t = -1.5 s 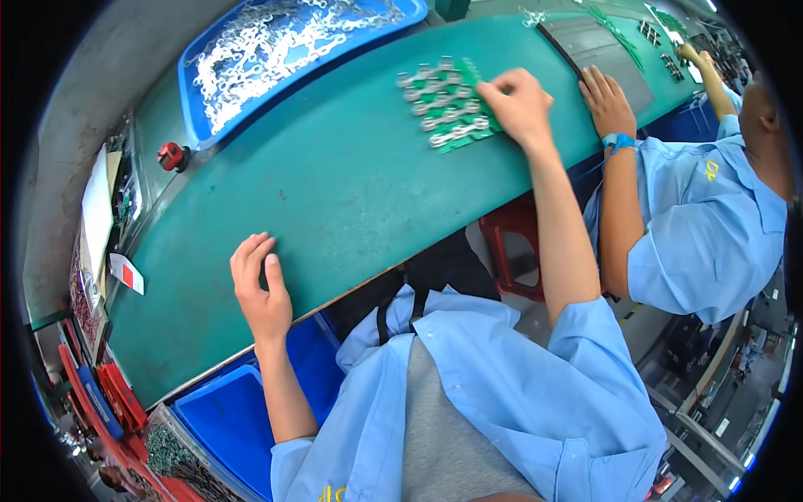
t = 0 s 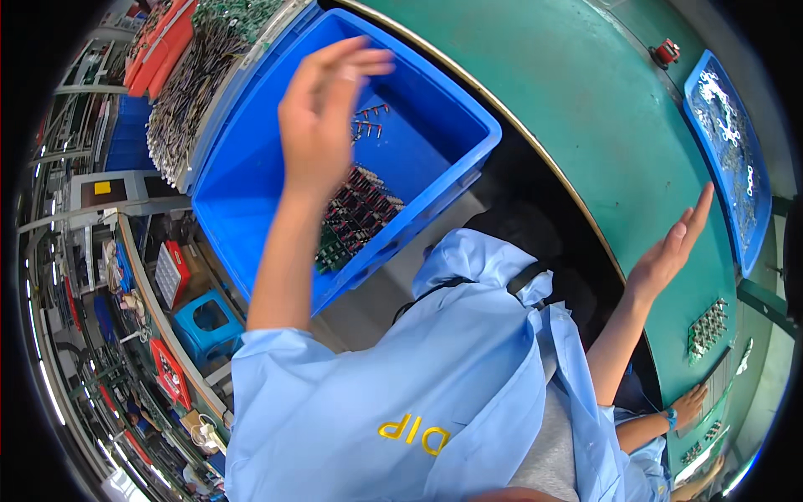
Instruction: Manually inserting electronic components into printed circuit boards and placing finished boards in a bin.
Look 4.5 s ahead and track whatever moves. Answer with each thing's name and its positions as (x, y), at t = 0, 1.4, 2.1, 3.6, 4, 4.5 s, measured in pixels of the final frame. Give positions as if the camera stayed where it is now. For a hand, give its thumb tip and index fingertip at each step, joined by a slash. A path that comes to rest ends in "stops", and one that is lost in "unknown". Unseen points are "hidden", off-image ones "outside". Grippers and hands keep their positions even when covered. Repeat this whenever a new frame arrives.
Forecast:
left hand: (366, 99)/(375, 69) (349, 165)/(325, 164) (357, 175)/(330, 168) (349, 182)/(321, 174) stops
right hand: (696, 235)/(705, 184) (633, 213)/(666, 193) (674, 79)/(684, 57) (663, 62)/(663, 42) stops

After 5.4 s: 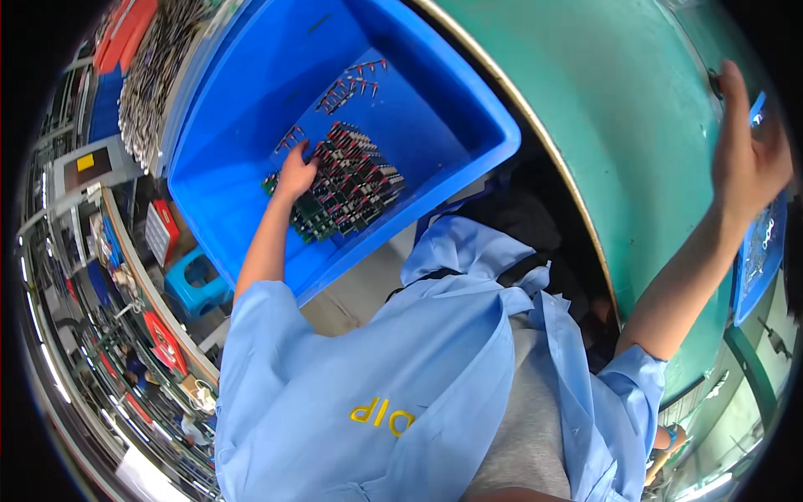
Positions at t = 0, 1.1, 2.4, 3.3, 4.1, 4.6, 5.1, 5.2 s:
green circuit board panel with jacks: hidden hidden hidden (254, 37) (713, 245) (723, 215) (723, 251) (722, 245)
green circuit board panel with jacks: hidden hidden hidden (257, 60) (703, 244) (715, 215) (712, 258) (711, 251)
green circuit board panel with jacks: hidden hidden hidden (268, 83) (692, 244) (708, 216) (696, 270) (696, 262)
green circuit board panel with jacks: hidden hidden hidden (285, 102) (679, 247) (701, 218) (688, 277) (686, 270)
left hand: (319, 159)/(310, 141) (337, 157)/(363, 120) (343, 145)/(366, 106) (177, 91)/outside (686, 173)/(757, 201) (687, 194)/(744, 194) (678, 207)/(750, 200) (679, 190)/(758, 183)

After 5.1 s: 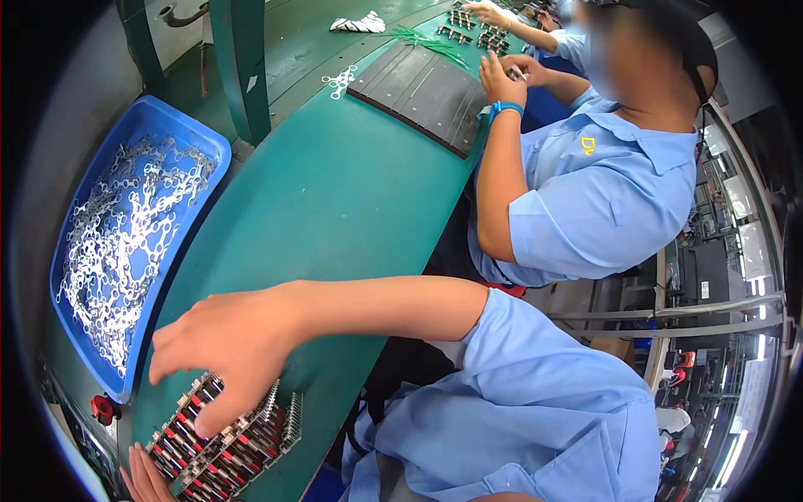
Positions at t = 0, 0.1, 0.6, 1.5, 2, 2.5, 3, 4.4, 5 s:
green circuit board panel with jacks: (188, 420) (187, 424) (182, 433) (191, 441) (191, 417) (187, 421) (166, 406) (193, 347) (197, 343)
green circuit board panel with jacks: (207, 437) (206, 441) (201, 447) (211, 461) (212, 437) (208, 442) (213, 411) stops
green circuit board panel with jacks: (232, 446) (229, 451) (217, 460) (226, 471) (228, 463) (232, 464) (239, 456) (248, 460) (251, 463)
green circuit board panel with jacks: (247, 462) (246, 467) (234, 472) (242, 483) (247, 477) (253, 480) (284, 474) (303, 476) (306, 477)
left hand: (230, 494)/(145, 451) (223, 498)/(141, 473) outside/(220, 483) (233, 499)/(221, 474) (229, 484)/(235, 471) (233, 487)/(221, 461) outside/(241, 498) outside/(243, 482) outside/(247, 483)
right hand: (221, 432)/(176, 382) (222, 426)/(184, 386) (219, 423)/(195, 405) (240, 435)/(208, 425) (248, 431)/(210, 407) (235, 426)/(201, 405) (216, 397)/(200, 393) (201, 297)/(202, 300) (205, 310)/(202, 287)

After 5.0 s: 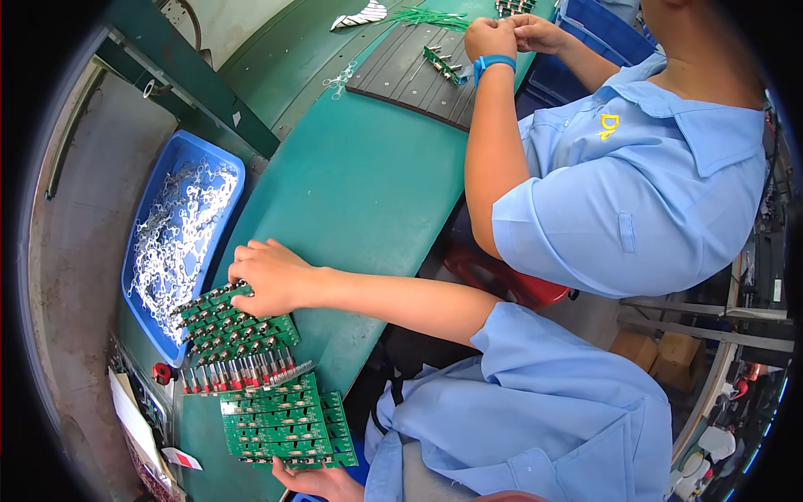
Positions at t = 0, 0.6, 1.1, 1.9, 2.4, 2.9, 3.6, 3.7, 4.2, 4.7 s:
green circuit board panel with jacks: (246, 374) (236, 377) (235, 391) (216, 437) (207, 464) (232, 488) stops
green circuit board panel with jacks: (276, 420) (279, 423) (287, 420) (230, 488) outside outside (252, 489) (243, 476) (207, 465) (231, 425)
green circuit board panel with jacks: (320, 439) (321, 439) (310, 446) outside outside outside outside outside outside outside
left hand: (274, 457)/(270, 436) (275, 455)/(269, 432) (283, 447)/(279, 422) outside/(225, 499) outside outside outside/(247, 493) outside/(240, 482) outside outside
right hand: (238, 299)/(239, 280) (275, 398)/(244, 379) (282, 394)/(244, 389) (261, 446)/(227, 445) (234, 481)/(220, 481) (261, 495)/(250, 498) (246, 475)/(239, 461) (236, 462)/(231, 448) (193, 450)/(186, 441) (224, 409)/(217, 398)

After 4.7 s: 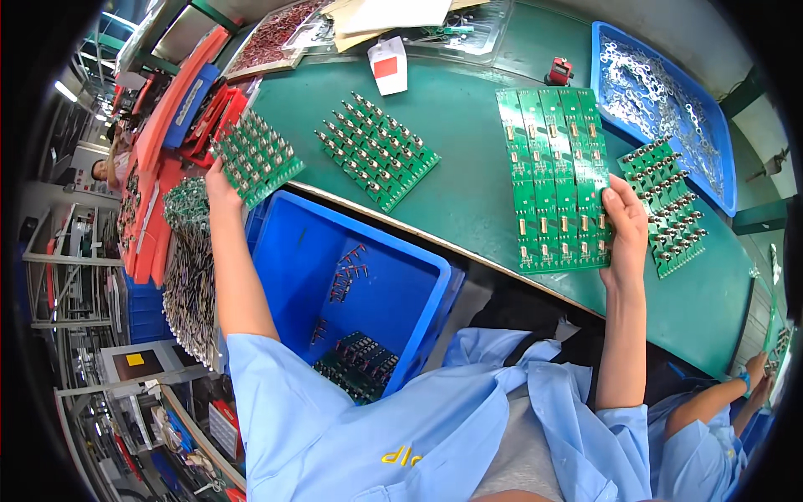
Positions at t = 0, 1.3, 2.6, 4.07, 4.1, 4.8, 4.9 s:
green circuit board panel with jacks: (556, 179) (590, 202) (566, 312) (469, 393) (469, 390) (565, 261) (562, 233)
green circuit board panel with jacks: (257, 159) (291, 139) stops
green half panel with jacks: hidden hidden hidden (534, 414) (539, 413) (710, 298) (718, 288)
left hand: (224, 158)/(236, 146) (498, 145)/(518, 159) (529, 283)/(575, 266) (465, 378)/(473, 356) (462, 380)/(471, 358) (503, 201)/(528, 193) (507, 170)/(529, 169)
right hand: (606, 191)/(599, 173) (627, 234)/(629, 212) (656, 303)/(633, 302) (564, 392)/(556, 394) (567, 392)/(559, 395) (737, 308)/(722, 305) (740, 294)/(726, 294)

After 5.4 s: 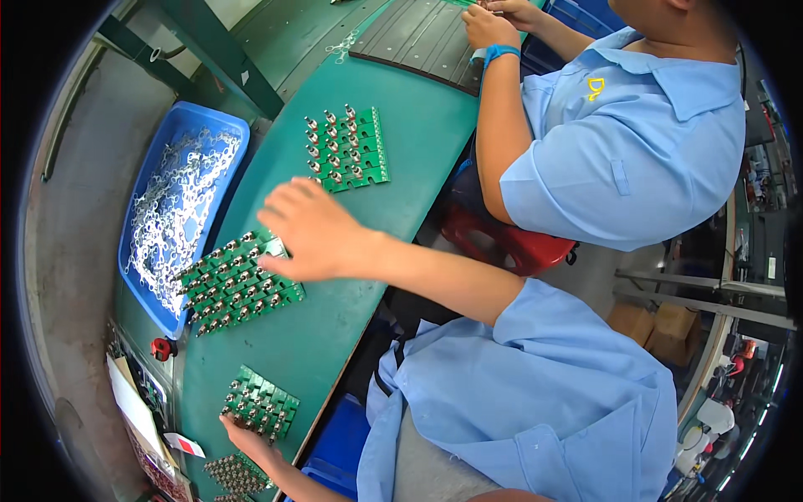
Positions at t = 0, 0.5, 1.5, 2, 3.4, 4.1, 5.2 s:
green circuit board panel with jacks: (241, 284) (233, 290) (229, 315) (314, 345) (403, 399) (280, 357) (279, 345)
green half panel with jacks: hidden hidden hidden hidden (457, 325) (307, 243) (311, 256)
left hand: (223, 415)/(234, 405) (208, 413)/(203, 400) (160, 343)/(187, 321) (221, 378)/(257, 344) (340, 399)/(370, 367) (233, 381)/(241, 344) (230, 366)/(235, 340)
right hand: (272, 252)/(269, 217) (252, 256)/(233, 229) (240, 283)/(243, 285) (331, 247)/(326, 276) (456, 292)/(436, 305) (310, 214)/(313, 217) (322, 341)/(309, 343)

